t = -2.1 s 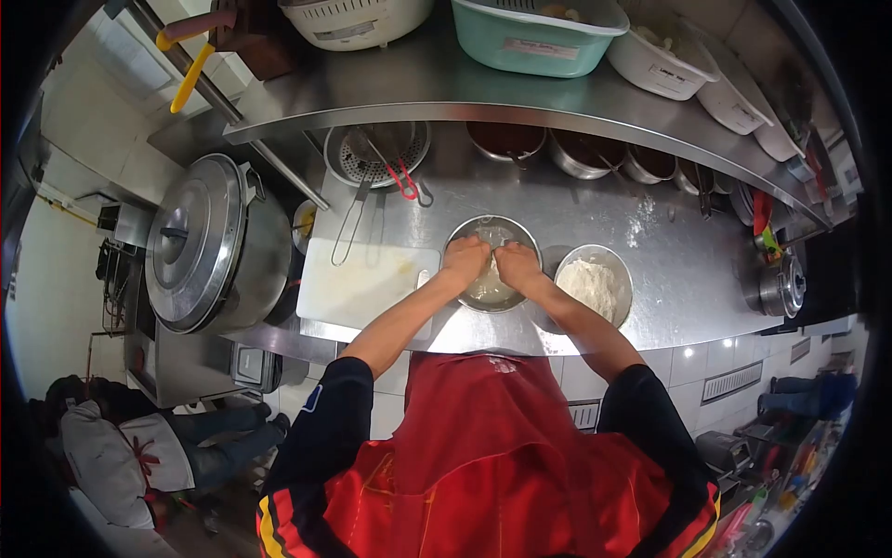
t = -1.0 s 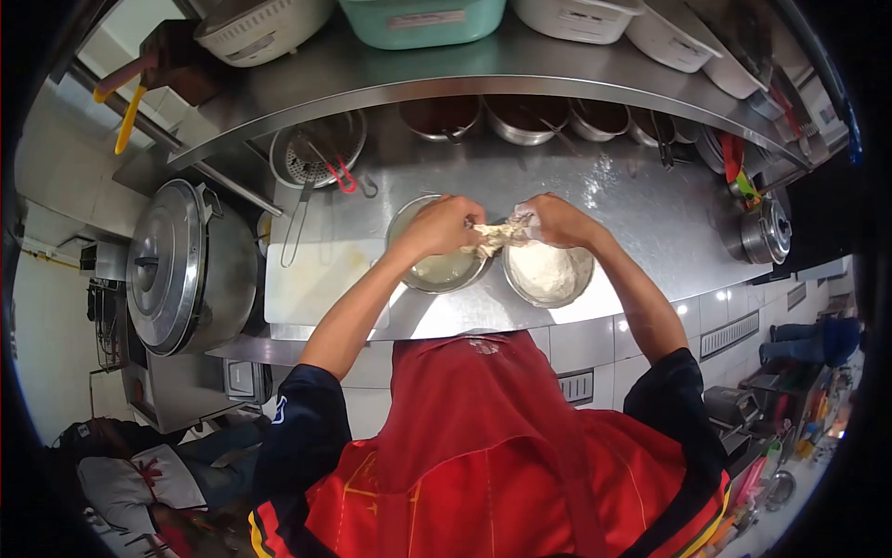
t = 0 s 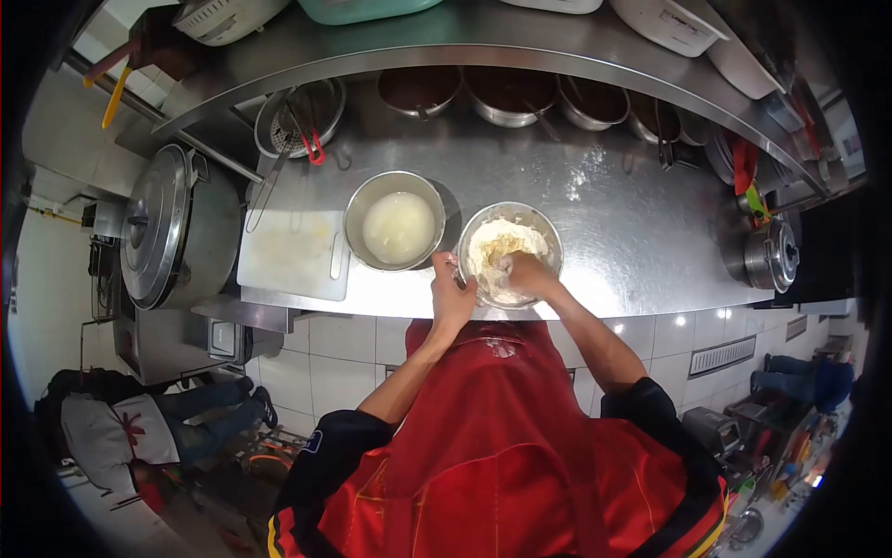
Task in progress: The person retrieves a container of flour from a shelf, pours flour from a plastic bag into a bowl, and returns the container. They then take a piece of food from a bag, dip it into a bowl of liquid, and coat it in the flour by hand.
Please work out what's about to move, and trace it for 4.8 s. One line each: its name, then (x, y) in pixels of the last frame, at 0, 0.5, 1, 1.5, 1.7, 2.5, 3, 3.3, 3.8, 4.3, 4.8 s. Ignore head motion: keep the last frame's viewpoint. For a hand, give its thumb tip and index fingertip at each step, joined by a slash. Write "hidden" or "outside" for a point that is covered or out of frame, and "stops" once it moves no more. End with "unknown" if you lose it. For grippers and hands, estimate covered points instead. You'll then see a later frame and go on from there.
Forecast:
pale piece of food: (499, 261) (501, 264) (503, 268) (505, 272) (504, 273) (500, 279) (492, 264) (500, 266) (512, 269) hidden hidden
left hand: (473, 279)/(455, 259) (469, 275)/(453, 255) (468, 275)/(454, 253) (469, 273)/(453, 251) (471, 276)/(455, 256) (472, 276)/(454, 256) (473, 279)/(456, 258) (474, 277)/(457, 257) (476, 278)/(462, 257) (481, 275)/(465, 245) (485, 274)/(475, 249)
right hand: (508, 277)/(505, 268) (505, 274)/(486, 244) (495, 261)/(478, 235) (525, 268)/(526, 257) (494, 280)/(500, 277) (517, 283)/(511, 267) (499, 260)/(498, 240) (510, 275)/(499, 249) (507, 254)/(502, 241) (503, 278)/(484, 258) (522, 277)/(512, 246)

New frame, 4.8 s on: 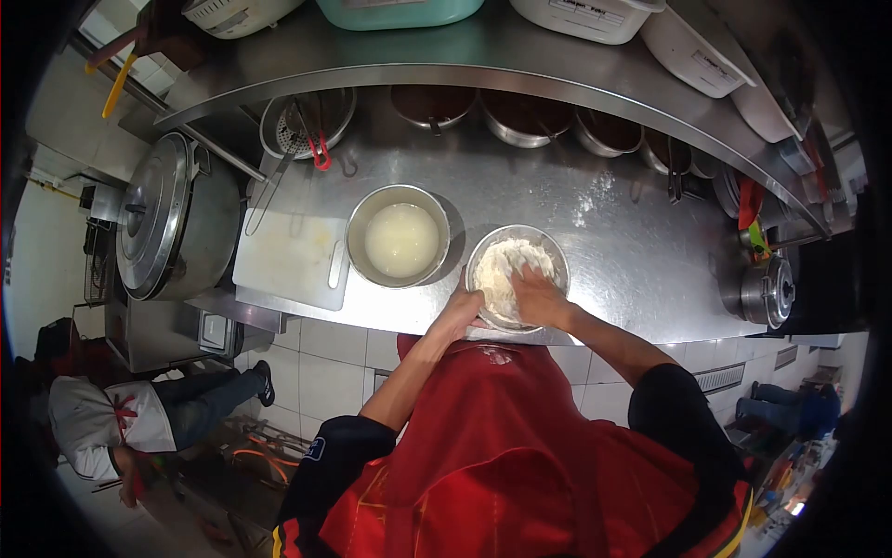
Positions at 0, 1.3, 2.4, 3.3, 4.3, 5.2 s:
left hand: (485, 297)/(477, 270) (487, 297)/(485, 273) (476, 295)/(485, 281) stops
right hand: (522, 302)/(515, 270) (504, 287)/(505, 253) (509, 301)/(489, 285) (517, 300)/(501, 276) (511, 284)/(519, 255) (501, 291)/(501, 277)

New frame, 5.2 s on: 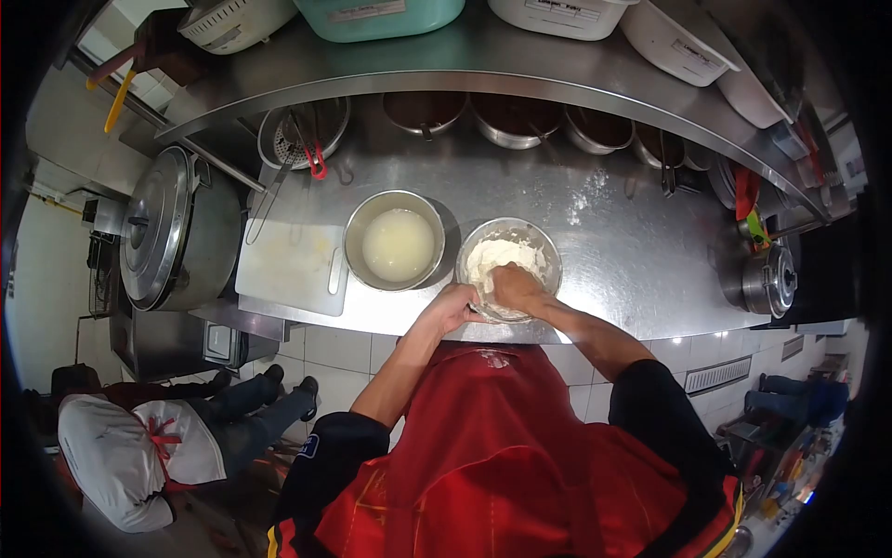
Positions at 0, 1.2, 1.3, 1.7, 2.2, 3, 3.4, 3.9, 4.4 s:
pale piece of food: hidden (496, 286) (497, 288) (499, 285) (490, 297) (496, 295) (495, 282) (518, 278) (494, 287)
left hand: (479, 297)/(487, 286) (479, 299)/(486, 288) (479, 299)/(486, 288) (480, 298)/(487, 287) (476, 292)/(484, 285) (476, 289)/(483, 284) (482, 294)/(485, 282) (497, 283)/(504, 250) (466, 271)/(469, 247)
right hand: (497, 291)/(498, 278) (491, 282)/(502, 250) (497, 281)/(511, 250) (507, 287)/(510, 260) (507, 303)/(498, 290) (517, 303)/(495, 287) (495, 281)/(492, 253) (525, 267)/(508, 256) (508, 308)/(493, 282)

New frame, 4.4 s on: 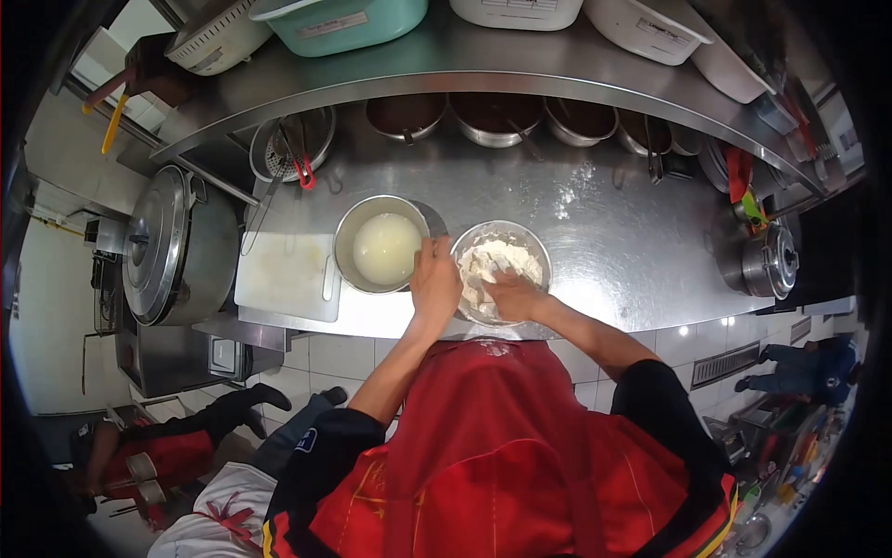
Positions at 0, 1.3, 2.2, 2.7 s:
left hand: (451, 270)/(452, 246) (479, 274)/(481, 263) (456, 294)/(438, 263) (450, 287)/(444, 254)
right hand: (499, 305)/(482, 280) (510, 283)/(507, 249) (507, 286)/(511, 258) (496, 308)/(479, 288)

